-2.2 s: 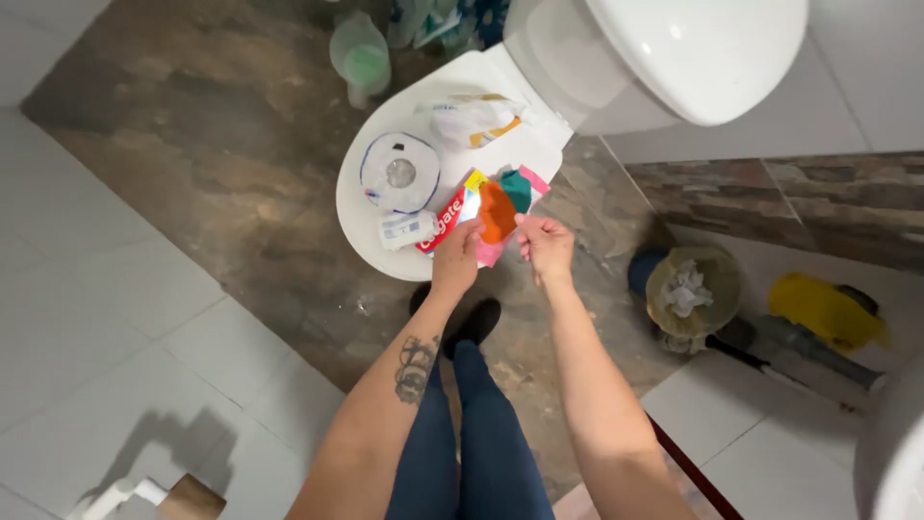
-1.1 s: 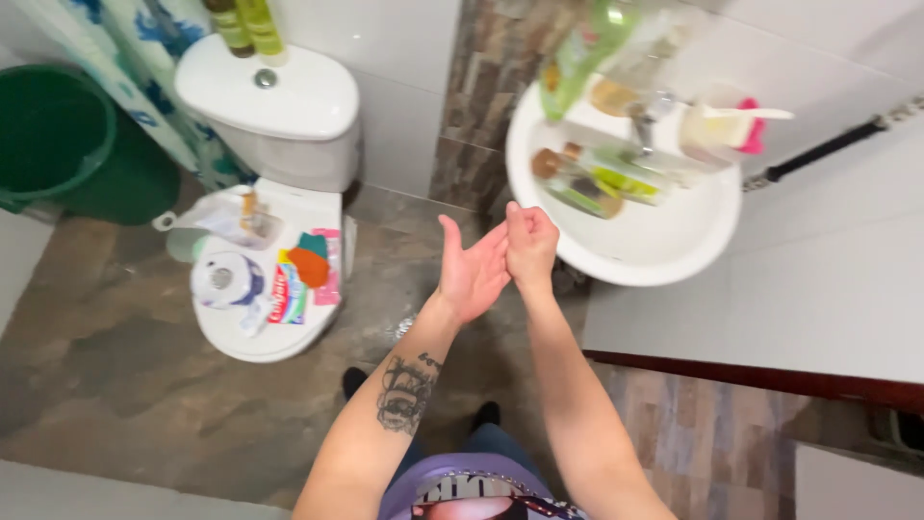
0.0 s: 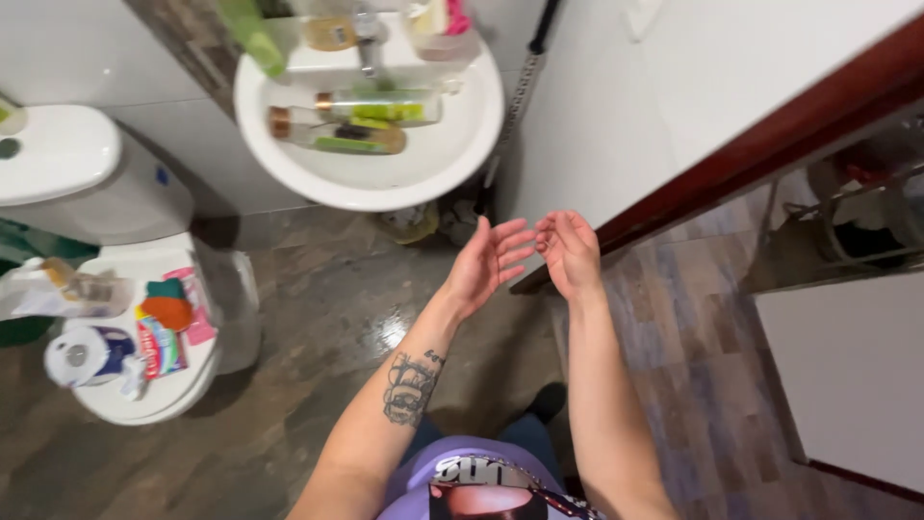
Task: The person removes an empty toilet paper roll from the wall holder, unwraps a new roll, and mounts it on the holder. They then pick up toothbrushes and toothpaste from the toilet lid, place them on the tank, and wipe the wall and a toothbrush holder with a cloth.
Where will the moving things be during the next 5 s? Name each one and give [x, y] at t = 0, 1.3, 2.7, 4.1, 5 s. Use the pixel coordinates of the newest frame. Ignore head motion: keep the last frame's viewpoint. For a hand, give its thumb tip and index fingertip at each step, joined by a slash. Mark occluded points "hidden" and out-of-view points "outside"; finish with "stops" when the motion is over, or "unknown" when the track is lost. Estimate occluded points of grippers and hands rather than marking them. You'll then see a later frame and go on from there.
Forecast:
white towel: hidden [655, 65] [630, 15] [642, 23] [740, 27]
left hand: [481, 216]/[524, 222] [668, 137]/[637, 131] [631, 29]/[606, 37] [643, 39]/[612, 54] [716, 115]/[690, 120]
right hand: [560, 213]/[552, 217] [652, 133]/[644, 134] [632, 97]/[632, 95] [676, 64]/[642, 76] [667, 139]/[661, 139]

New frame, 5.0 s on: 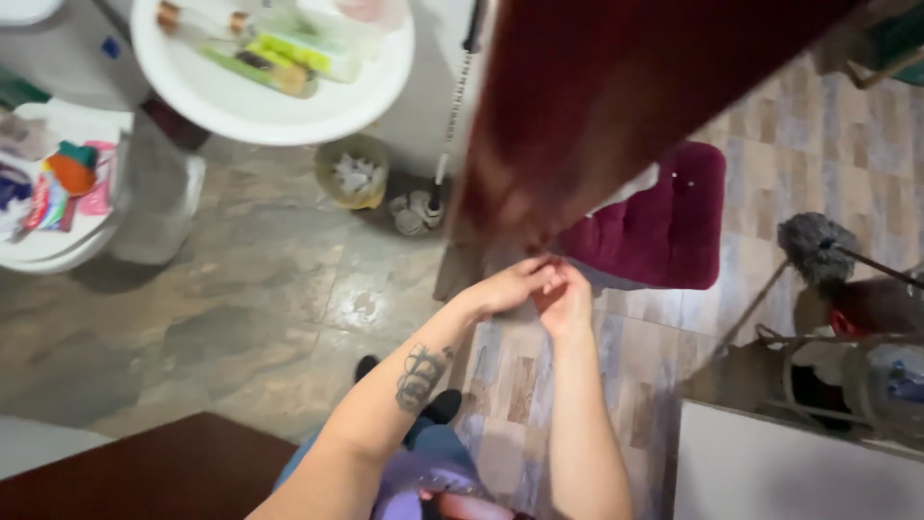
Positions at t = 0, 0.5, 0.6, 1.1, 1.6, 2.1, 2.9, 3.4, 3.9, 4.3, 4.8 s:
left hand: [564, 268]/[558, 258] [262, 264]/[311, 249] [162, 272]/[226, 252] outside outside outside outside outside outside outside outside
right hand: [560, 262]/[555, 259] [358, 248]/[347, 247] [277, 246]/[264, 246] outside outside outside outside outside outside outside outside

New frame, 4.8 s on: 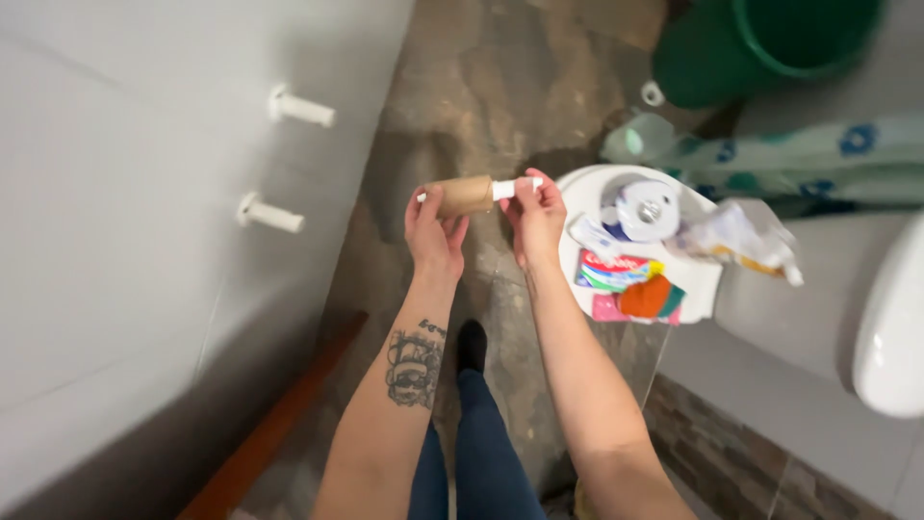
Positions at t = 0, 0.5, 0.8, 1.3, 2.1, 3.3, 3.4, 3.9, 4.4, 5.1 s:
empty cardboard tube: [463, 195] [539, 251] [551, 295] [577, 351] [589, 349] [647, 393] stops
white plastic spindle: [494, 191] [607, 272] [633, 323] [640, 377] [608, 362] [589, 380] [593, 384] [598, 376] [604, 386] [610, 451]
wrapped toilet paper roll: [644, 211] [644, 211] [644, 211] [644, 211] [644, 211] [644, 211] [644, 211] [644, 211] [644, 211] [637, 376]
left hand: [438, 185]/[420, 187] [527, 226]/[486, 226] [537, 265]/[504, 266] [566, 324]/[531, 316] [564, 347]/[561, 340] [556, 350]/[552, 330] [555, 352]/[553, 330] [558, 360]/[558, 333] [555, 364]/[562, 348] [588, 339]/[588, 310]
right hand: [521, 179]/[528, 173] [630, 271]/[636, 267] [663, 346]/[652, 345] [625, 403]/[609, 393] [594, 383]/[575, 382] [545, 387]/[552, 382] [551, 387]/[556, 381] [554, 367]/[557, 369] [576, 369]/[573, 371] [626, 354]/[641, 349]

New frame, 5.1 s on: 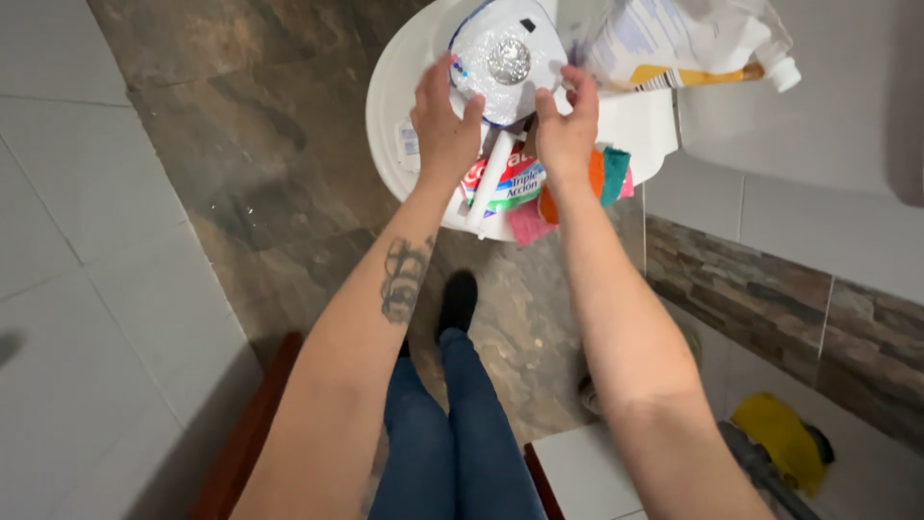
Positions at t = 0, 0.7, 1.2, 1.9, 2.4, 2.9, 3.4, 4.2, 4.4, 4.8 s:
wrapped toilet paper roll: [507, 61] [495, 85] [539, 97] hidden hidden hidden hidden hidden hidden hidden
left hand: [477, 99]/[454, 56] [489, 105]/[438, 57] [482, 88]/[403, 29] unknown
right hand: [543, 90]/[560, 71] [495, 114]/[552, 85] [688, 84]/[685, 57] unknown

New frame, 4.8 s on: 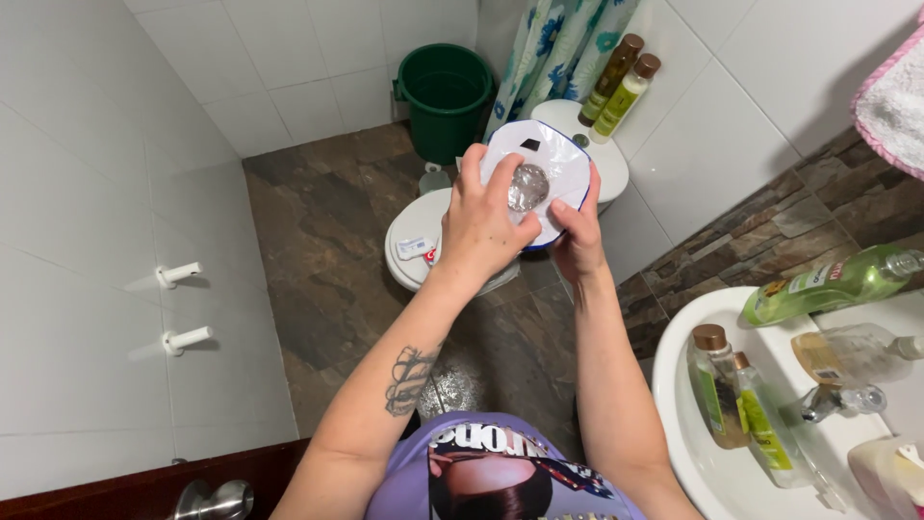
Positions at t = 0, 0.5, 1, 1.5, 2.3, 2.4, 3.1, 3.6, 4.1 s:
wrapped toilet paper roll: [531, 185] [531, 185] [519, 191] [558, 222] [652, 345] [659, 348] [682, 341] stops
left hand: [530, 219]/[517, 161] [529, 201]/[511, 148] [525, 199]/[530, 192] [562, 267]/[562, 228] [634, 346]/[642, 331] [634, 354]/[645, 333] [666, 359]/[670, 328] [667, 356]/[676, 322] [669, 361]/[677, 319]
right hand: [553, 200]/[585, 152] [552, 192]/[582, 155] [546, 197]/[573, 159] [595, 215]/[599, 194] [640, 364]/[693, 351] [649, 372]/[716, 359] [684, 361]/[687, 356] [687, 367]/[689, 351] [680, 364]/[675, 355]

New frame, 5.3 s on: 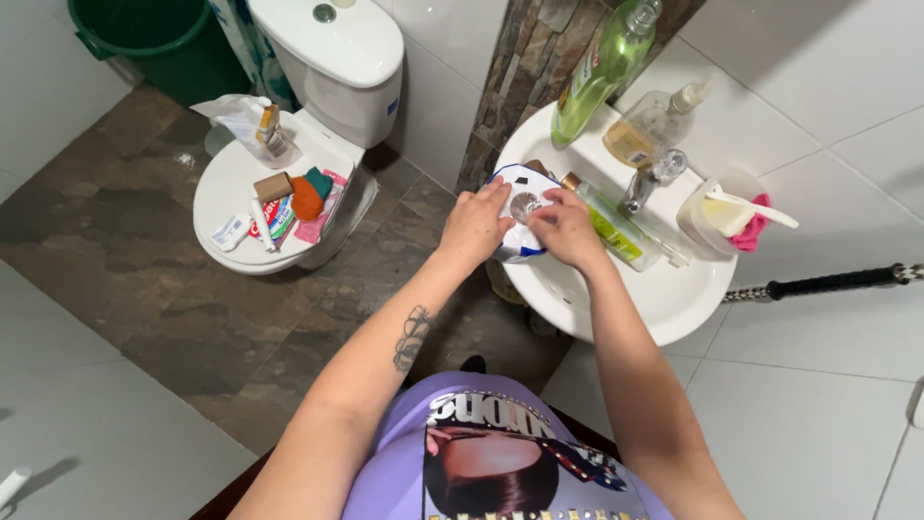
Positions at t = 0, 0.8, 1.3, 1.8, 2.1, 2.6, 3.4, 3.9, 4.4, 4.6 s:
left hand: [509, 223]/[507, 187] [524, 212]/[512, 177] [522, 231]/[528, 173] [531, 214]/[525, 212] [531, 211]/[526, 205] [538, 201]/[519, 180] [526, 188]/[536, 177] [520, 208]/[529, 206] [510, 209]/[528, 202] [513, 210]/[531, 197]
right hand: [531, 225]/[531, 217] [518, 215]/[529, 206] [518, 221]/[527, 206] [552, 237]/[528, 211] [549, 234]/[525, 201] [544, 232]/[528, 200] [538, 212]/[542, 205] [548, 212]/[534, 209] [539, 219]/[527, 204] [539, 222]/[530, 210]

